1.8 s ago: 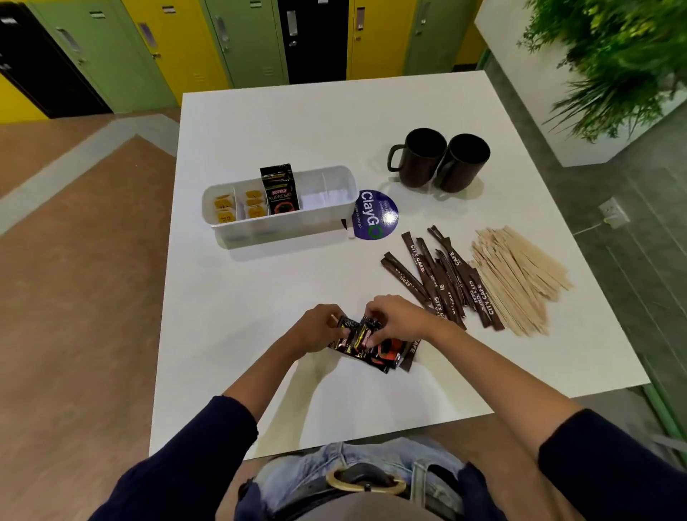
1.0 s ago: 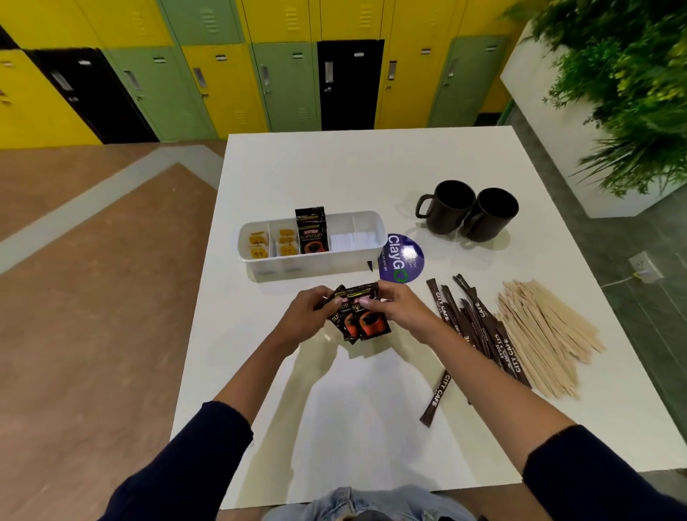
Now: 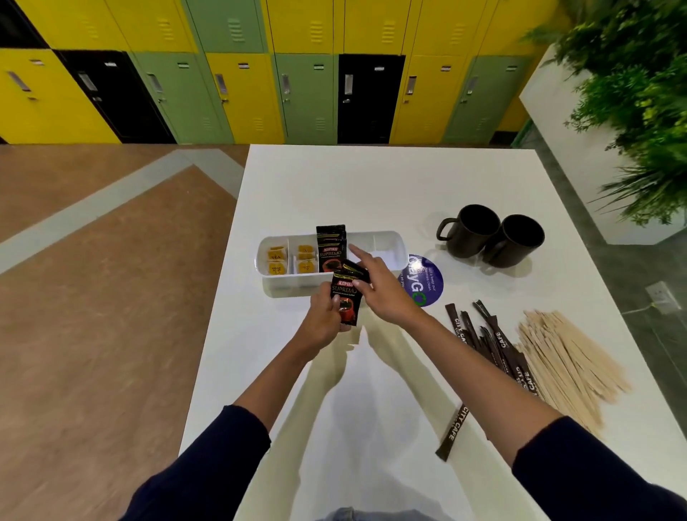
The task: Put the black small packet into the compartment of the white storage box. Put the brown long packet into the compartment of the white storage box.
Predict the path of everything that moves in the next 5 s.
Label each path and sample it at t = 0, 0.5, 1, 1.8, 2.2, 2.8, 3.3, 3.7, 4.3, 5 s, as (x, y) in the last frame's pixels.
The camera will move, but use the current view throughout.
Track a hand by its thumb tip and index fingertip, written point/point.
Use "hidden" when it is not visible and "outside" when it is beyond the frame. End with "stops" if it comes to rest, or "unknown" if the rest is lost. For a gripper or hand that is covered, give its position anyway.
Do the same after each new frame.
bunch of small black packets: (347, 291) (337, 266) (330, 248) (331, 251) stops
left hand: (340, 289)/(342, 283) (334, 285)/(326, 272) (322, 269)/(310, 259) (326, 270)/(320, 251) (323, 273)/(314, 274) (315, 279)/(321, 273) (315, 279)/(321, 274) (313, 278)/(319, 274) (350, 307)/(351, 296) (468, 415)/(447, 393)
right hand: (355, 278)/(351, 246) (337, 260)/(335, 250) (339, 231)/(334, 230) (339, 242)/(332, 237) (341, 249)/(327, 246) (343, 250)/(342, 244) (340, 244)/(335, 235) (342, 243)/(334, 234) (402, 283)/(399, 284) (475, 349)/(489, 339)

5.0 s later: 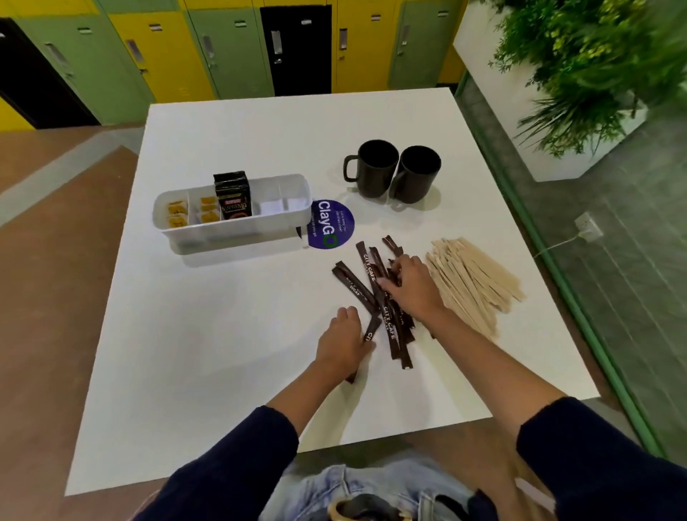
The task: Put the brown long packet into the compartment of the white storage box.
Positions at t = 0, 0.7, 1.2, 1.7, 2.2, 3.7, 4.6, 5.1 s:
bunch of long brown packets: (386, 301) (388, 308) (383, 289) (386, 277) (371, 304) (329, 278) (260, 167) (247, 169)
bunch of long brown packets: (357, 290) (346, 289) (350, 290) (346, 295) (329, 278) (296, 293) (241, 232) (233, 226)
left hand: (374, 339)/(356, 323) (335, 293)/(331, 296) (383, 329)/(362, 303) (355, 310)/(357, 312) (329, 263)/(331, 267) (311, 285)/(308, 281) (247, 216)/(247, 215) (237, 209)/(239, 209)
right hand: (378, 278)/(394, 268) (381, 288)/(387, 279) (376, 268)/(377, 265) (388, 254)/(390, 254) (354, 283)/(347, 278) (327, 288)/(338, 263) (254, 154)/(255, 159) (245, 160)/(250, 163)

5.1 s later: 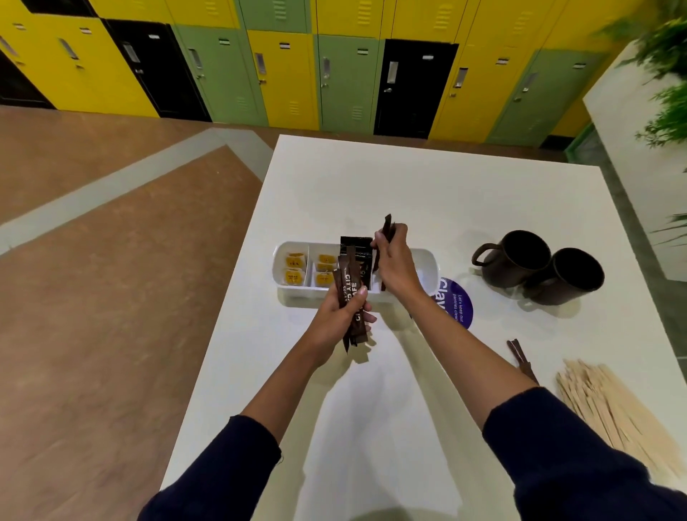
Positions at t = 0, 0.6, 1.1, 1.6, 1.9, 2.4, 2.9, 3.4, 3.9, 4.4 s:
bunch of long brown packets: (383, 245) (380, 261) (383, 247) (383, 247) (383, 247) (383, 247) hidden hidden hidden hidden
bunch of long brown packets: (351, 299) (358, 298) (377, 299) (382, 295) (389, 261) (385, 268) (372, 279) (374, 280) (394, 261) (390, 259)
left hand: (366, 289)/(363, 283) (375, 291)/(372, 287) (401, 296)/(399, 292) (393, 273)/(400, 287) (369, 268)/(375, 285) (377, 268)/(373, 284) (399, 274)/(394, 292) (406, 282)/(387, 276) (376, 292)/(370, 287) (376, 291)/(370, 288)
right hand: (380, 231)/(384, 235) (382, 248)/(387, 233) (370, 272)/(370, 281) (381, 266)/(389, 275) (393, 232)/(400, 239) (384, 252)/(397, 246) (381, 250)/(376, 250) (373, 267)/(376, 267) (397, 240)/(402, 237) (379, 263)/(402, 234)

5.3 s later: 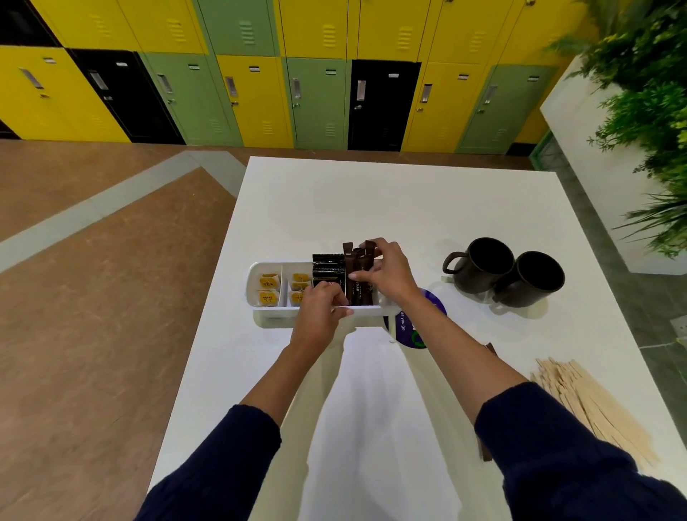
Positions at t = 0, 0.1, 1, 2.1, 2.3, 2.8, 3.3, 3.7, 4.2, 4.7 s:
bunch of long brown packets: hidden hidden (510, 428) (482, 418) (481, 414) (474, 417) (478, 416) (463, 411) (453, 403) (461, 407)
left hand: (351, 308)/(345, 305) (349, 308)/(344, 303) (483, 408)/(463, 398) (457, 403)/(436, 379) (457, 389)/(439, 380) (455, 392)/(452, 391) (489, 419)/(462, 407) (449, 383)/(444, 384) (446, 370)/(446, 379) (465, 375)/(482, 398)
right hand: (349, 277)/(361, 247) (351, 278)/(367, 244) (520, 404)/(536, 403) (502, 426)/(518, 401) (506, 429)/(518, 404) (492, 423)/(509, 399) (487, 418)/(504, 415) (488, 431)/(505, 427) (468, 427)/(479, 417) (470, 379)/(477, 377)

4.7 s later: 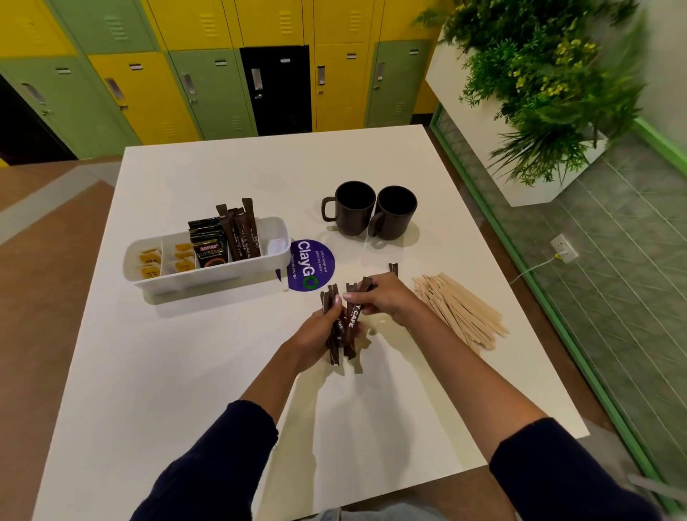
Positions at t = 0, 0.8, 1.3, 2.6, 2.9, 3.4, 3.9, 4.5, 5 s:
bunch of long brown packets: (340, 324) (296, 305) (246, 271) (211, 263) (224, 261) (232, 232) (223, 244) (217, 261) (228, 243)
few long brown packets: (394, 270) (370, 276) (220, 229) (175, 208) hidden hidden hidden hidden hidden
left hand: (340, 297)/(360, 314) (307, 289)/(316, 295) (256, 256)/(259, 249) (215, 245)/(223, 250) (230, 244)/(242, 247) (197, 231)/(219, 242) (206, 236)/(221, 252) (229, 247)/(242, 259) (237, 243)/(242, 250)
right hand: (343, 298)/(350, 296) (382, 284)/(392, 265) (265, 240)/(264, 247) (239, 223)/(258, 215) (211, 229)/(221, 245) (223, 194)/(233, 207) (220, 215)/(229, 216) (210, 215)/(217, 214) (211, 218)/(216, 218)

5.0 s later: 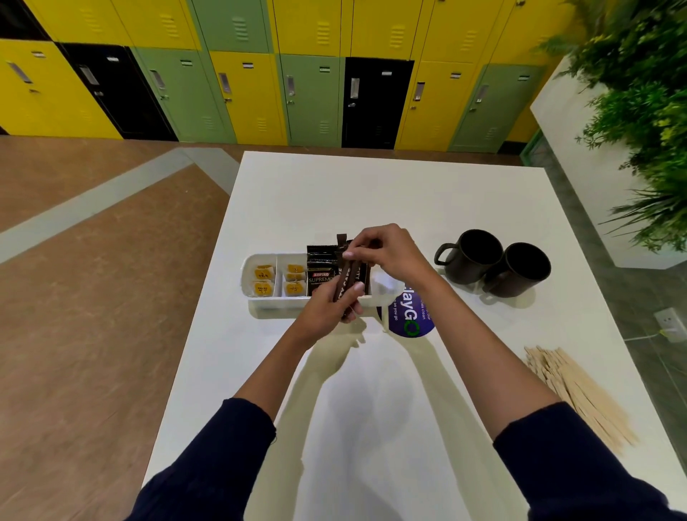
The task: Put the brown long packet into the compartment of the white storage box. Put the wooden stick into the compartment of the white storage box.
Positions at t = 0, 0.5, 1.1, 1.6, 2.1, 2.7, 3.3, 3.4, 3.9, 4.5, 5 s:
bunch of long brown packets: (349, 279) (363, 262) (355, 271) (354, 270) (355, 269) stops
bunch of wooden sticks: (567, 395) (567, 395) (567, 395) (567, 395) (567, 395) (567, 395) (550, 422) (549, 426) (543, 426) (525, 427) (518, 425)
left hand: (361, 284)/(364, 291) (359, 291)/(348, 284) (349, 293)/(336, 282) (343, 270)/(338, 275) (349, 268)/(342, 273) (419, 330)/(410, 327) (522, 420)/(543, 397) (521, 423)/(549, 402) (525, 420)/(540, 400) (480, 424)/(493, 413) (494, 404)/(504, 398)
right hand: (343, 255)/(346, 254) (362, 238)/(368, 240) (351, 270)/(361, 268) (361, 260)/(363, 255) (363, 256)/(365, 250) (449, 313)/(450, 316) (521, 443)/(559, 431) (521, 448)/(560, 433) (525, 438)/(554, 421) (516, 434)/(531, 412) (527, 438)/(522, 411)

